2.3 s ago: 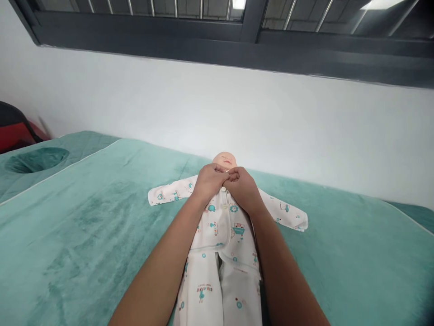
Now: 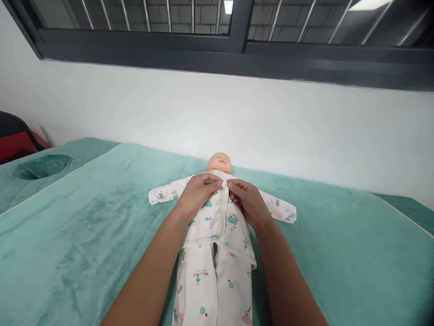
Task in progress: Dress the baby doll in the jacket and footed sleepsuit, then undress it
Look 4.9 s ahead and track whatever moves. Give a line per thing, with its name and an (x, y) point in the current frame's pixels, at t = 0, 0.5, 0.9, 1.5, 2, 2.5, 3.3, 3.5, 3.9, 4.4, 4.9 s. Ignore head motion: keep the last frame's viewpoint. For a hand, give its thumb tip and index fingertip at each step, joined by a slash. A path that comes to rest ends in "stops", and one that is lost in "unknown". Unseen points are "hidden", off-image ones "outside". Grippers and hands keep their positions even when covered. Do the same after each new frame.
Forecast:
left hand: (224, 184)/(224, 186) (225, 185)/(224, 187) (224, 185)/(221, 187) (217, 187)/(220, 186) (220, 184)/(218, 181) (220, 187)/(221, 185) stops
right hand: (229, 184)/(226, 188) (228, 185)/(225, 187) (222, 190)/(223, 186) stops

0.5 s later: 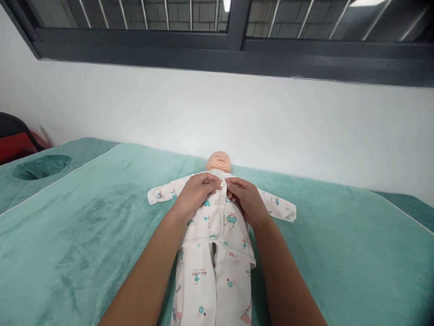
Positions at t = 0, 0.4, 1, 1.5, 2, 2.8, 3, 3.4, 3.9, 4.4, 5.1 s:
left hand: (223, 184)/(222, 186) (222, 184)/(220, 186) (216, 186)/(219, 185) (218, 183)/(217, 180) (218, 186)/(220, 184) (217, 186)/(219, 185) (217, 185)/(220, 184) (216, 186)/(223, 187) (215, 188)/(221, 184) (216, 186)/(221, 185) (218, 185)/(220, 181)

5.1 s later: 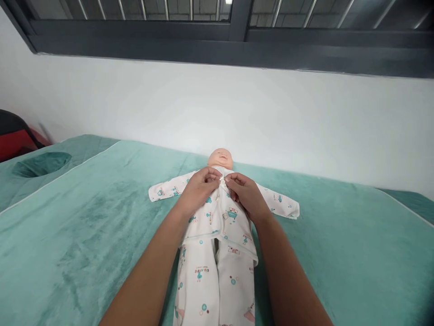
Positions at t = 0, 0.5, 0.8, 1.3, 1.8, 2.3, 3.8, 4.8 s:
left hand: (221, 182)/(222, 177) (222, 181)/(223, 178) (218, 187)/(219, 188) (220, 202)/(217, 205) (222, 201)/(219, 202) (221, 196)/(219, 198) (216, 198)/(217, 195) (216, 201)/(219, 201)
right hand: (226, 179)/(225, 183) (225, 180)/(225, 184) (227, 178)/(230, 189) (221, 197)/(233, 213) (226, 191)/(230, 206) (225, 190)/(229, 207) (218, 201)/(222, 198) (224, 204)/(229, 211)

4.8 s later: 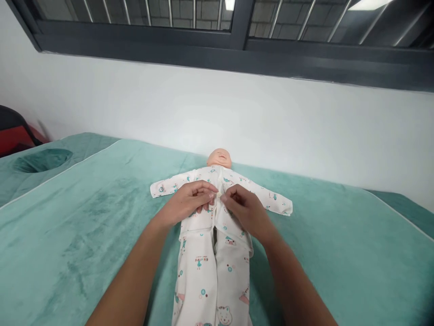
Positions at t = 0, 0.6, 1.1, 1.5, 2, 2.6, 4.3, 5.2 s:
white baby pants with teal print: (214, 275) (214, 275) (214, 275) (214, 275) (214, 275) (214, 275) (212, 304) outside
left hand: (215, 195)/(218, 196) (211, 233)/(219, 220) (203, 241)/(212, 233) (162, 198)/(158, 183) (148, 188)/(152, 184) (211, 237)/(216, 220) outside (179, 232)/(179, 225)
right hand: (223, 198)/(228, 205) (241, 230)/(236, 232) (238, 249)/(237, 259) (283, 214)/(285, 204) (285, 201)/(282, 197) (224, 243)/(223, 225) unknown

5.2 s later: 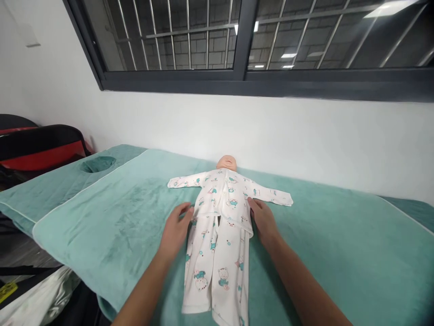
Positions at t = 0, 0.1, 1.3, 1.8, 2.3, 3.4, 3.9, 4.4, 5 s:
cream sleepsuit with olive print: (42, 297) (42, 297) outside (38, 284) (96, 215) (334, 253) (298, 212) stops
left hand: (193, 209)/(193, 207) (205, 198)/(203, 195) (73, 304)/(70, 293) unknown

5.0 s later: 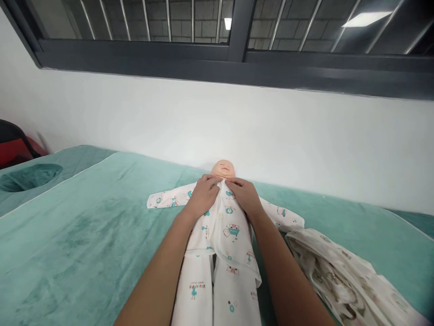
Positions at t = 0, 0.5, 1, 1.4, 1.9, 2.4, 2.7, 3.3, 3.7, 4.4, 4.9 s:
white baby jacket with teal print: (222, 220) (221, 220) (221, 220) (221, 221) (221, 220) (222, 220) (222, 219) (221, 218) (221, 218) (222, 201) (222, 197)
left hand: (216, 186)/(225, 181) (216, 187)/(225, 181) (217, 192)/(227, 188) (218, 199)/(225, 197) (216, 198)/(226, 198) (214, 200)/(222, 197) (219, 221)/(227, 217) (219, 217)/(226, 218) (217, 217)/(226, 218) (195, 194)/(196, 196) (151, 192)/(153, 194)
right hand: (229, 183)/(225, 184) (227, 181)/(227, 187) (239, 185)/(239, 187) (223, 204)/(227, 206) (230, 203)/(229, 207) (235, 201)/(236, 205) (238, 212)/(241, 213) (231, 227)/(230, 229) (230, 220)/(228, 224) (255, 209)/(257, 215) (315, 239)/(312, 238)

